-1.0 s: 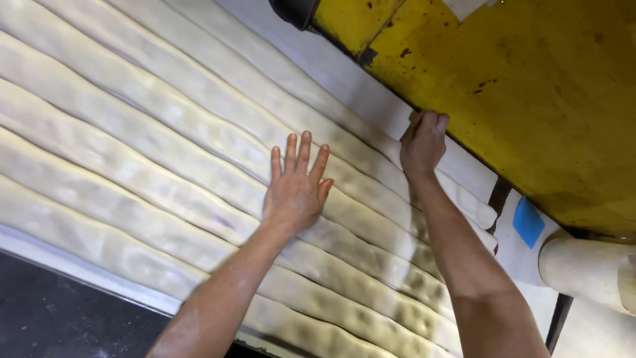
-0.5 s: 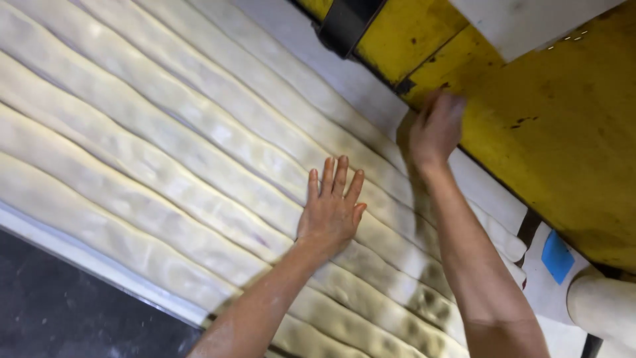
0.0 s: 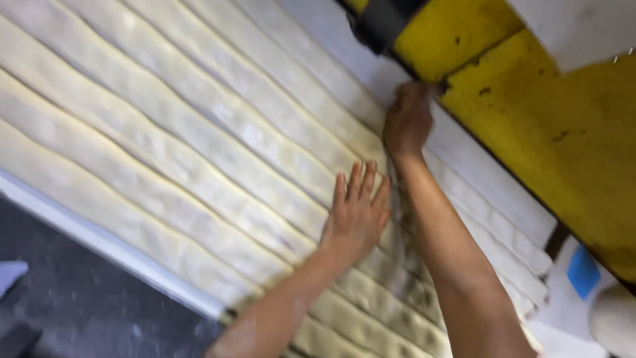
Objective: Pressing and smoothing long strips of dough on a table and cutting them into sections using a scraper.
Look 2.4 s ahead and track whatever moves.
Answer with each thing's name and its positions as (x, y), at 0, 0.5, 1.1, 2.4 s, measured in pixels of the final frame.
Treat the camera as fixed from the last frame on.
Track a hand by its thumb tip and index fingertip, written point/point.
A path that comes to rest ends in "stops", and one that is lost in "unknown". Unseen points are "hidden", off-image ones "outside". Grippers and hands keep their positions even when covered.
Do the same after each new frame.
left hand: (389, 214)/(388, 178) (382, 215)/(379, 191) (387, 215)/(387, 179) (355, 279)/(356, 247)
right hand: (404, 95)/(401, 92) (384, 85)/(384, 76) (490, 175)/(494, 170) (452, 327)/(485, 304)

